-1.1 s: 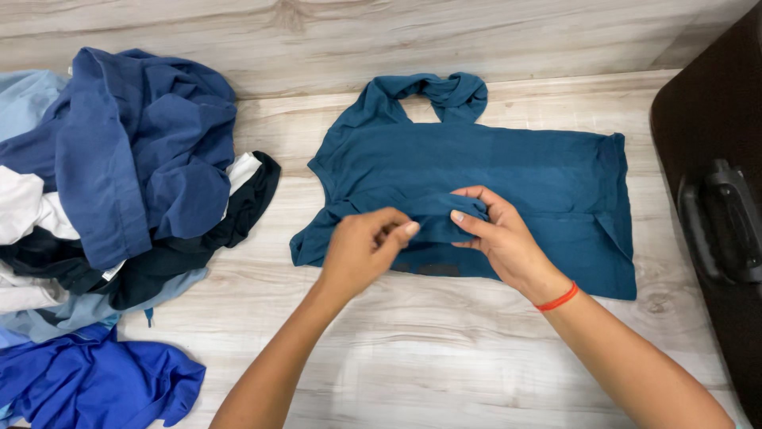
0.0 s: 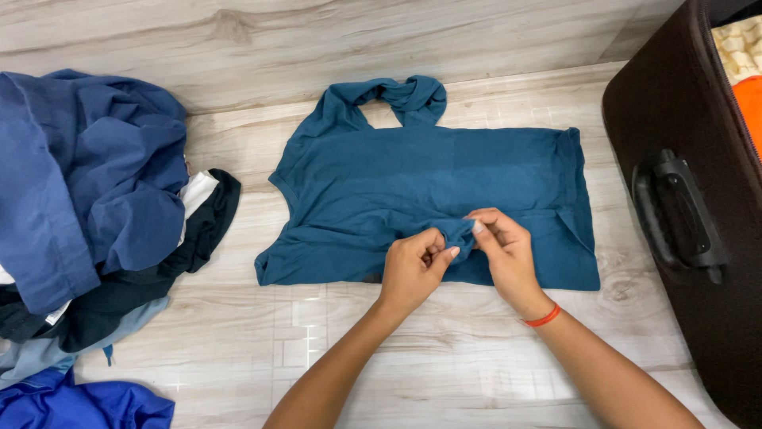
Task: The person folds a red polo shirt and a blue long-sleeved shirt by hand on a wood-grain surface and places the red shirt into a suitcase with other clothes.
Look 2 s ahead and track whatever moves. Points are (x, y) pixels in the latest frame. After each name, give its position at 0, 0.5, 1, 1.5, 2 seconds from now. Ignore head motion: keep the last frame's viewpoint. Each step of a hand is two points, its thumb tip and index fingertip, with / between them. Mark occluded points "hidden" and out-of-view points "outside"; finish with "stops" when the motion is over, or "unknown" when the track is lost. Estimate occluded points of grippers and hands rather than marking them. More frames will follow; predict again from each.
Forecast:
left hand: (458, 248)/(440, 257) (446, 252)/(434, 258) (449, 258)/(441, 253) (455, 272)/(446, 269) (461, 275)/(452, 274)
right hand: (479, 223)/(470, 222) (473, 242)/(473, 239) (456, 250)/(458, 250) (462, 245)/(462, 239) (461, 244)/(454, 244)

